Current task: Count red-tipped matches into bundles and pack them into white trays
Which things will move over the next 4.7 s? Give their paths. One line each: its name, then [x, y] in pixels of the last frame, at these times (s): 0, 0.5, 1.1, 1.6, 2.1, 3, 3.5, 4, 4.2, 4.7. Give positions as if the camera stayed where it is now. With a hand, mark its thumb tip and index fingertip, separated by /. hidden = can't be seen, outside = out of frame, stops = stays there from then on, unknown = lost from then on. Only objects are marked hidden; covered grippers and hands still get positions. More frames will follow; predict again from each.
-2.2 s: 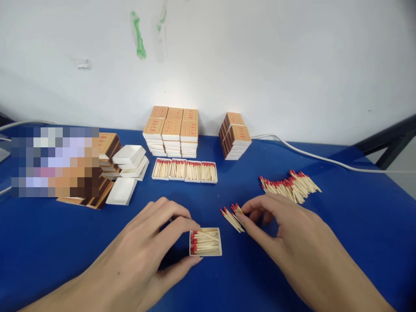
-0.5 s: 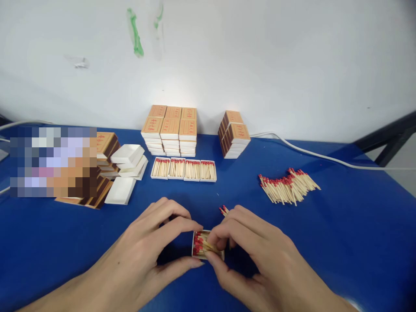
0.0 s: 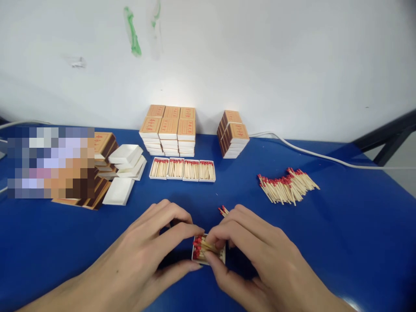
white tray filled with matches: [209, 250] [209, 251] [209, 250] [204, 248] [209, 250] [219, 258] [215, 254] stops
single red-tipped match: hidden hidden hidden hidden hidden [216, 244] [219, 232] [219, 220] stops
left hand: [198, 257]/[205, 240] [198, 253]/[204, 240] [195, 250]/[200, 239] [198, 253]/[200, 240] [196, 254]/[199, 240] [197, 256]/[204, 255] [188, 260]/[211, 270] [190, 259]/[216, 264] [185, 266]/[227, 260] [197, 269]/[221, 262]
right hand: [213, 243]/[213, 255] [217, 241]/[215, 254] [206, 240]/[211, 249] [203, 249]/[201, 259] [209, 255]/[208, 253] [219, 236]/[222, 247] [226, 226]/[223, 243] [228, 221]/[220, 225] [230, 219]/[220, 221] [227, 220]/[223, 225]

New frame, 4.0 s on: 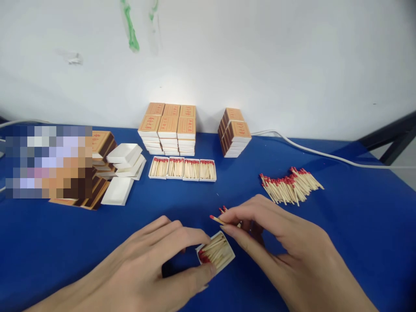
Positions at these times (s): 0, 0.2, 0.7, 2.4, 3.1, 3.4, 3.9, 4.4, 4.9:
white tray filled with matches: [216, 254] [216, 254] [216, 257] [215, 274] [209, 261] [209, 261] [209, 258] [209, 246] [208, 257]
small bundle of red-tipped matches: [224, 210] [224, 210] [224, 210] [224, 210] [224, 210] [224, 210] [229, 222] [227, 223] [207, 246]
single red-tipped match: [220, 221] [220, 219] [219, 219] [211, 236] [209, 267] hidden hidden hidden hidden
left hand: [189, 260]/[216, 266] [185, 267]/[228, 262] [197, 271]/[222, 264] [209, 288]/[211, 281] [195, 260]/[196, 253] [194, 260]/[197, 255] [194, 258]/[198, 261] [184, 250]/[203, 261] [194, 258]/[204, 232]
right hand: [229, 222]/[221, 226] [230, 220]/[221, 222] [228, 221]/[223, 226] [226, 237]/[218, 248] [227, 261]/[225, 285] [230, 233]/[227, 246] [230, 217]/[236, 229] [237, 223]/[237, 242] [216, 248]/[213, 259]

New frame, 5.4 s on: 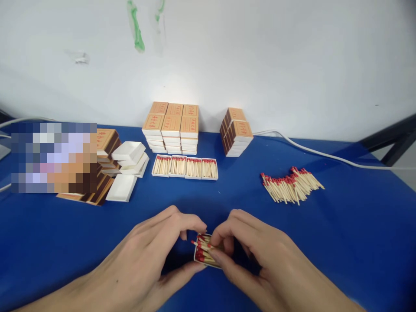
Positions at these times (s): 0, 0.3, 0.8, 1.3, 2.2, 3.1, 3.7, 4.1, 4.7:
white tray filled with matches: [209, 251] [211, 247] [213, 249] [210, 247] [211, 244] [214, 245] [213, 246] [210, 234] [233, 191]
left hand: [198, 252]/[206, 233] [194, 249]/[201, 229] [199, 252]/[197, 253] [199, 247]/[198, 255] [197, 249]/[209, 245] [202, 250]/[218, 233] [202, 249]/[213, 232] [186, 233]/[198, 218] [183, 234]/[199, 228]
right hand: [218, 245]/[215, 259] [222, 241]/[211, 240] [210, 244]/[207, 252] [218, 240]/[213, 257] [218, 242]/[215, 251] [214, 240]/[213, 235] [211, 244]/[214, 238] [217, 256]/[206, 207] [228, 201]/[228, 185]

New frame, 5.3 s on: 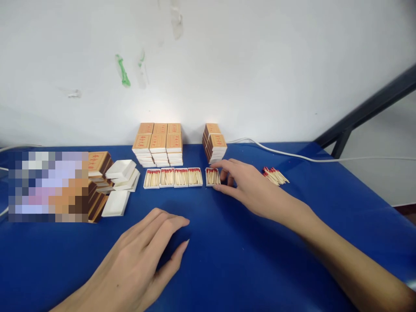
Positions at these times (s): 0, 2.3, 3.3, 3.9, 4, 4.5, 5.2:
empty white tray: [115, 204] [122, 210] [182, 232] stops
pile of loose red-tipped matches: [274, 177] [274, 177] [254, 182] [259, 183] [257, 182] [248, 187] [241, 196]
left hand: [182, 237]/[191, 227] [125, 227]/[139, 229] [189, 247]/[185, 226] [182, 243]/[184, 227] [182, 242]/[185, 227] [182, 243]/[190, 231] [177, 243]/[187, 226]
right hand: [215, 183]/[209, 172] [231, 176]/[225, 166] [246, 182]/[244, 179] [241, 171]/[268, 168] [237, 173]/[266, 168] [233, 178]/[259, 169] [222, 188]/[244, 172]

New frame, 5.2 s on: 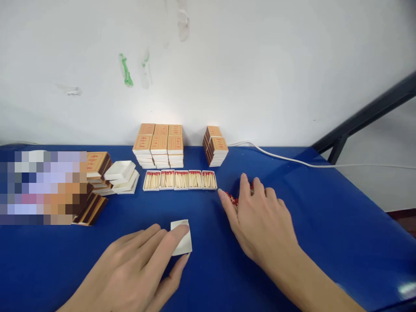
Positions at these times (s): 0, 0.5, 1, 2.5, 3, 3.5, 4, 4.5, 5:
a few red-tipped matches: hidden hidden hidden [226, 218] [218, 215] [211, 220] stops
left hand: [177, 250]/[187, 231] [179, 248]/[187, 231] [177, 244]/[185, 224] [186, 248]/[181, 222] [183, 246]/[180, 223] [183, 244]/[180, 222] [183, 249]/[181, 221] stops
right hand: [222, 191]/[244, 176] [274, 186]/[270, 194] [265, 234]/[272, 248] [234, 224]/[233, 231] [223, 209]/[228, 222] [233, 200]/[227, 194] [237, 203]/[225, 198] [239, 203]/[226, 196] [236, 206]/[224, 199]

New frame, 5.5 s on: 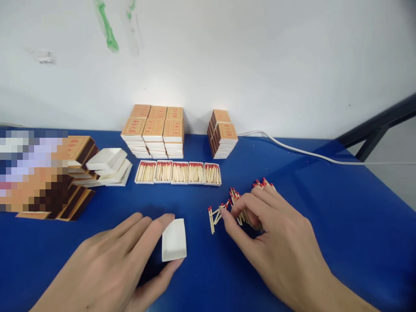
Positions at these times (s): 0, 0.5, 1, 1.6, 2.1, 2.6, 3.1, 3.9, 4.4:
right hand: [226, 204]/[238, 223] [227, 203]/[237, 220] [229, 207]/[238, 225] [233, 212]/[237, 217] [232, 216]/[234, 230] [213, 232]/[225, 233] [209, 223]/[222, 225] [239, 211]/[236, 224] [226, 215]/[230, 232]

